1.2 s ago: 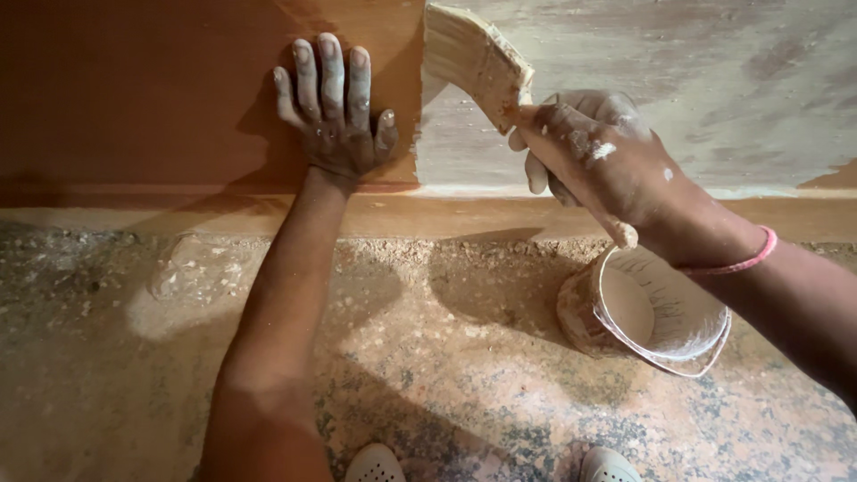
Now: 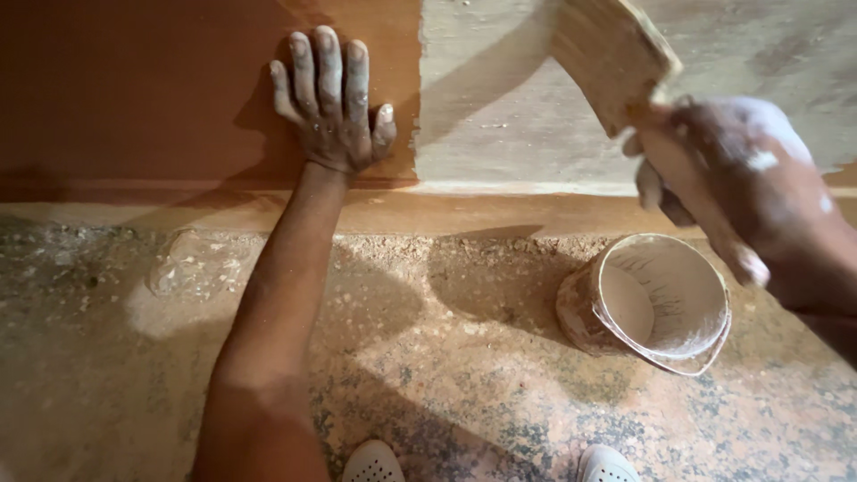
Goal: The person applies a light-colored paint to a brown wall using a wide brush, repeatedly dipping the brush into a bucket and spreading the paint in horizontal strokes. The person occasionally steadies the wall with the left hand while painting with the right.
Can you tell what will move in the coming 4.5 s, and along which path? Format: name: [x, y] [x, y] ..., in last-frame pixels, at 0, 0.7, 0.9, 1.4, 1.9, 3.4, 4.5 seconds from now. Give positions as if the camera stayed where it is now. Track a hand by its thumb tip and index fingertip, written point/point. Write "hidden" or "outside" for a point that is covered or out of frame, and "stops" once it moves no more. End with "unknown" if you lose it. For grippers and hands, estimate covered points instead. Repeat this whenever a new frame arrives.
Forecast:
wide wooden paintbrush: [643, 100] [655, 299] [629, 271] [636, 283] [656, 275] [634, 277] [635, 278]
left hand: [377, 106]/[354, 40] [379, 105]/[347, 43] [379, 107]/[348, 44] [379, 105]/[350, 44] [377, 105]/[351, 46] [371, 107]/[342, 50] [374, 111]/[343, 54]
right hand: [664, 129]/[642, 153] [664, 311]/[673, 299] [629, 285]/[629, 283] [648, 299]/[638, 281] [670, 292]/[659, 276] [637, 292]/[636, 291] [644, 306]/[642, 288]

